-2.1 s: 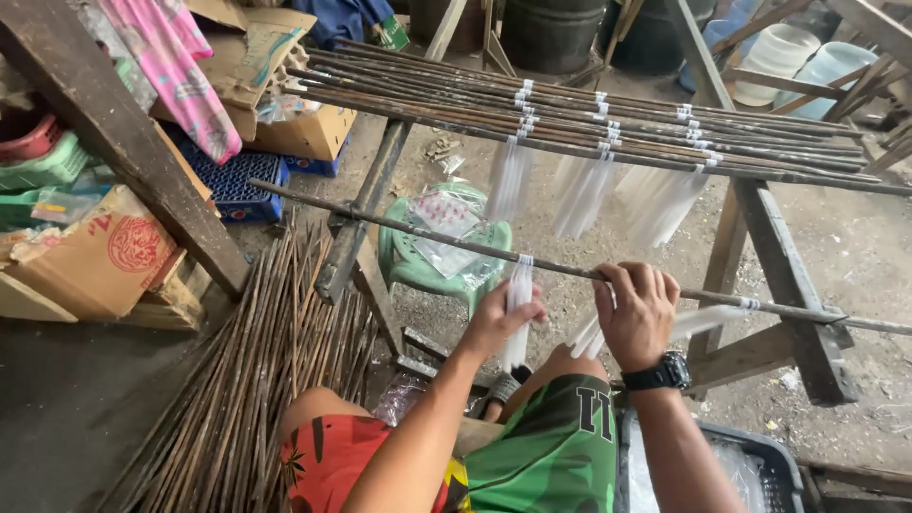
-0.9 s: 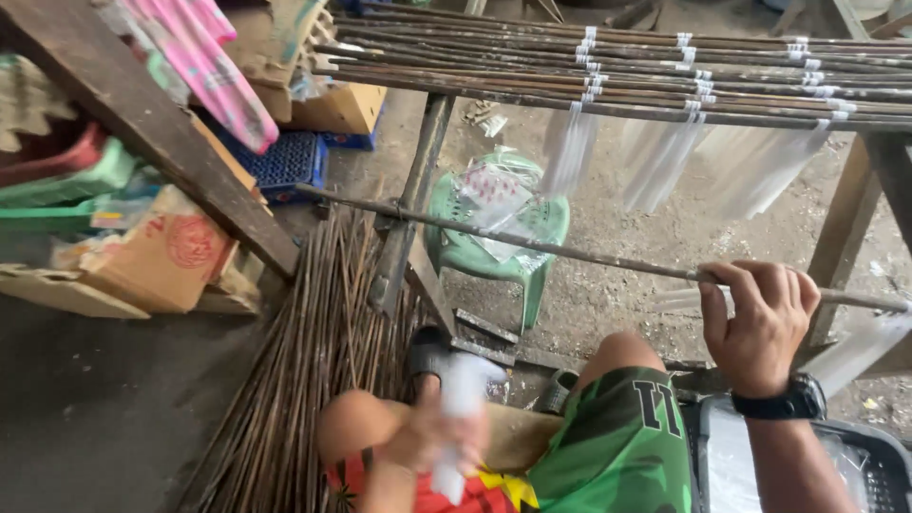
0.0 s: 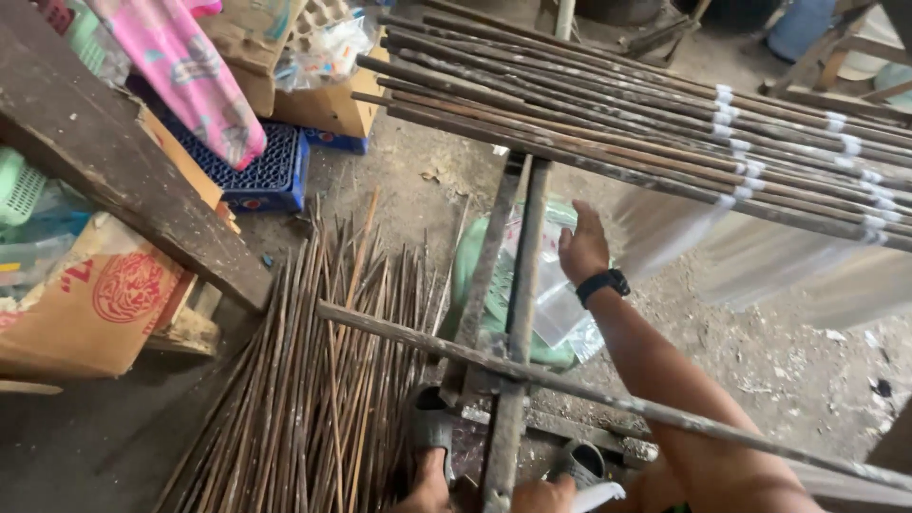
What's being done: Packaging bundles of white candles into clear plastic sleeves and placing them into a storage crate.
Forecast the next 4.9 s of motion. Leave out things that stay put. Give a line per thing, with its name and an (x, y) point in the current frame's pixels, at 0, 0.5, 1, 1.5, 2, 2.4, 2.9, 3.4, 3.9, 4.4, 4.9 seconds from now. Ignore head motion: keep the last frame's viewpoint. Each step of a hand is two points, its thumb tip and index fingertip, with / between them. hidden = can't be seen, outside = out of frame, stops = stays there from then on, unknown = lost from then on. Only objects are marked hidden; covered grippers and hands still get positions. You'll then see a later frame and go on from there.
bundle of white candles: (586, 493) (585, 464) outside outside outside outside outside outside outside outside outside
clear plastic sleeve: hidden (561, 285) outside outside outside outside outside outside outside outside outside
right hand: (566, 231)/(578, 200) (586, 261)/(570, 254) outside outside outside outside outside outside outside outside outside

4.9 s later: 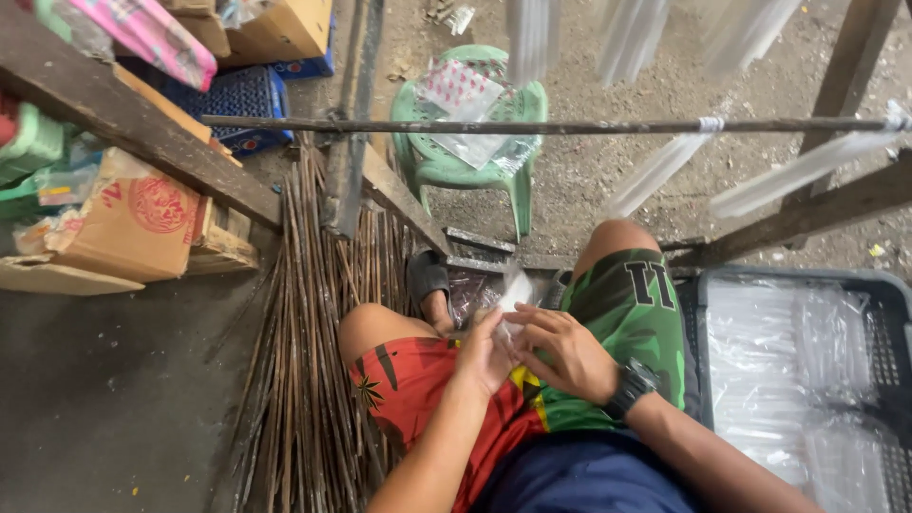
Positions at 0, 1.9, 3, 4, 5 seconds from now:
long dark rod: (613, 127) (613, 127) (613, 127) (613, 127) (686, 113)
bundle of white candles: (510, 306) (741, 426) (763, 393) (764, 354) hidden
clear plastic sleeve: (513, 299) (736, 424) (763, 393) (764, 354) hidden
left hand: (493, 306)/(501, 314) (630, 402)/(664, 368) (723, 392)/(711, 375) (722, 386)/(710, 373) (733, 136)/(714, 91)
right hand: (511, 355)/(522, 352) (897, 475)/(795, 395) (809, 392)/(789, 375) (726, 356)/(762, 346) (782, 109)/(758, 86)

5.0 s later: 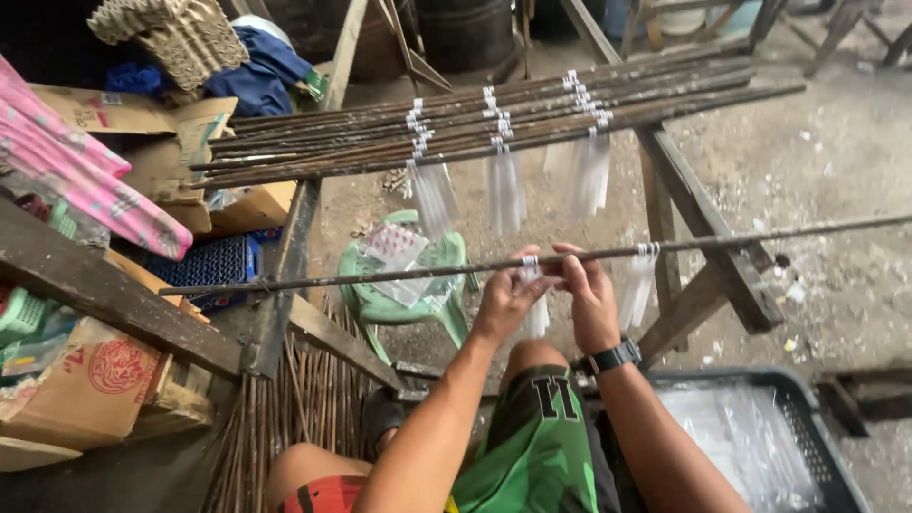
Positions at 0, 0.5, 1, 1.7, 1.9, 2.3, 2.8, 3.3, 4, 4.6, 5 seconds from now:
long dark rod: (556, 258) (556, 249) (512, 223) (525, 272) stops
bundle of white candles: (534, 302) (454, 323) (138, 367) (405, 424) (429, 394) (458, 353) (420, 383) (413, 361) (408, 362) (381, 375) (401, 409)
clear plastic sleeve: hidden hidden hidden hidden hidden hidden hidden (405, 256) (376, 250) (464, 375) (503, 411)
left hand: (551, 280)/(535, 251) (454, 267)/(463, 290) (92, 261)/(108, 261) (378, 338)/(393, 346) (410, 336)/(401, 324) (453, 405)/(451, 406) (424, 382)/(424, 393) (411, 361)/(416, 369) (408, 360)/(413, 363) (396, 381)/(398, 392) (415, 421)/(410, 419)
right hand: (573, 260)/(559, 246) (619, 246)/(605, 247) (658, 241)/(645, 247) (425, 383)/(418, 354) (418, 396)/(415, 400) (446, 352)/(444, 349) (412, 312)/(412, 318) (405, 279)/(413, 280) (372, 223)/(375, 224) (472, 329)/(468, 345) (516, 373)/(510, 399)

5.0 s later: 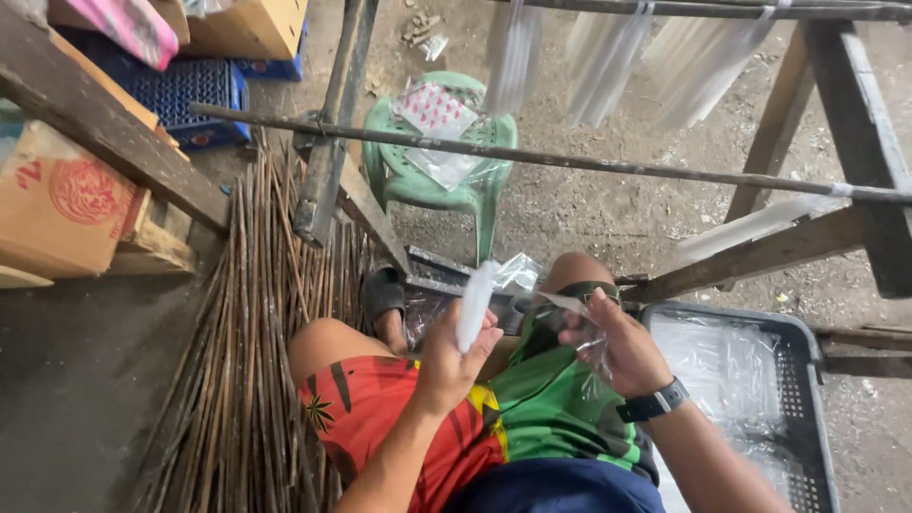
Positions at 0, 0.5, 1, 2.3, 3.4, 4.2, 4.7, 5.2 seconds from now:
bundle of white candles: (475, 306) (508, 276) (470, 302) (504, 389) (497, 331) (576, 329) (592, 314) (736, 461)
clear plastic sleeve: (573, 325) (585, 320) (529, 329) (549, 287) (502, 324) (578, 330) (592, 314) (736, 461)
left hand: (498, 324)/(489, 320) (534, 318)/(521, 316) (518, 324)/(505, 319) (522, 405)/(522, 410) (469, 317)/(489, 326) (548, 388)/(528, 361) (530, 360)/(517, 344) (656, 416)/(690, 390)
right hand: (598, 288)/(582, 313) (620, 292)/(625, 288) (544, 352)/(558, 347) (545, 323)/(529, 307) (494, 383)/(497, 383) (594, 332)/(551, 314) (617, 335)/(604, 308) outside/(735, 413)

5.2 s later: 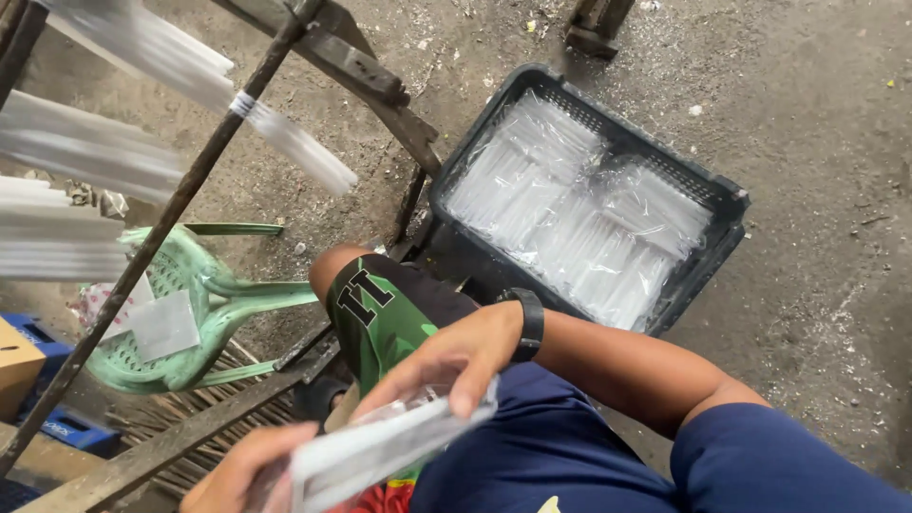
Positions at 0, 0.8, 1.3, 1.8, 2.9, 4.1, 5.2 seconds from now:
bundle of white candles: (392, 445) (457, 309) (589, 237) (572, 233) hidden hidden hidden
clear plastic sleeve: (392, 445) (457, 309) (589, 237) (572, 233) hidden hidden hidden
clear plastic sleeve: (357, 269) (357, 269) (357, 269) (357, 269) (357, 269) (356, 260) (242, 383)
left hand: (321, 481)/(315, 435) (346, 326)/(331, 287) (356, 402)/(364, 392) (354, 401)/(366, 396) (301, 413)/(294, 400) (245, 370)/(271, 373) (147, 422)/(161, 426)
right hand: (465, 417)/(352, 414) (450, 266)/(431, 259) (607, 216)/(595, 215) (557, 234)/(568, 202) (510, 217)/(511, 192) (370, 285)/(367, 283) (240, 377)/(258, 361)

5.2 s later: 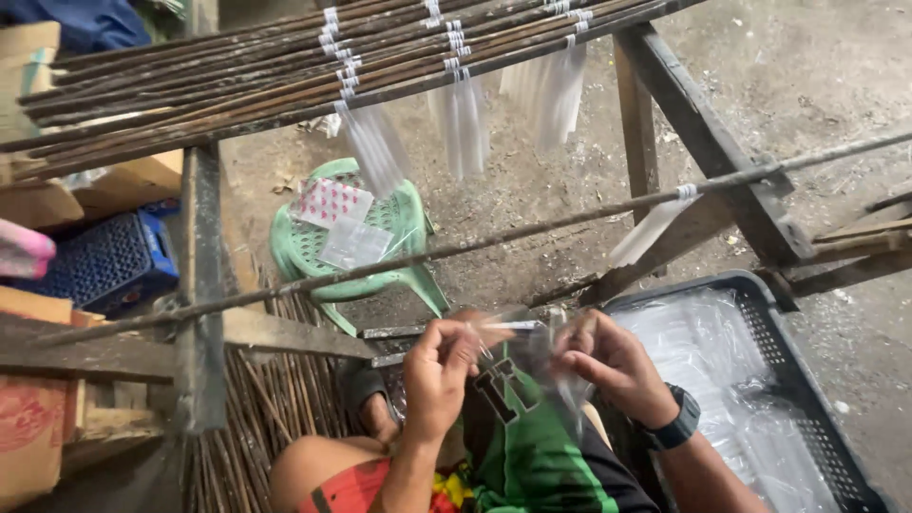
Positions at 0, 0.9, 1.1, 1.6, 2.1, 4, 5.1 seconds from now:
long dark rod: (520, 232) (520, 232) (520, 232) (500, 203) (501, 273) hidden hidden
bundle of white candles: (648, 231) (648, 231) (648, 231) (661, 223) (645, 327) (669, 403) (532, 415)
clear plastic sleeve: (524, 356) (708, 469) (730, 390) (669, 302) (661, 368) (703, 485) (566, 485)
left hand: (477, 335)/(471, 343) (651, 448)/(641, 447) (600, 352)/(584, 346) (461, 240)/(442, 233) (358, 398)/(341, 385) outside (552, 486)/(531, 464)
right hand: (567, 357)/(586, 355) (677, 426)/(670, 434) (710, 332)/(719, 318) (683, 221)/(703, 186) (668, 293)/(643, 283) (698, 321)/(673, 313) (583, 368)/(560, 364)

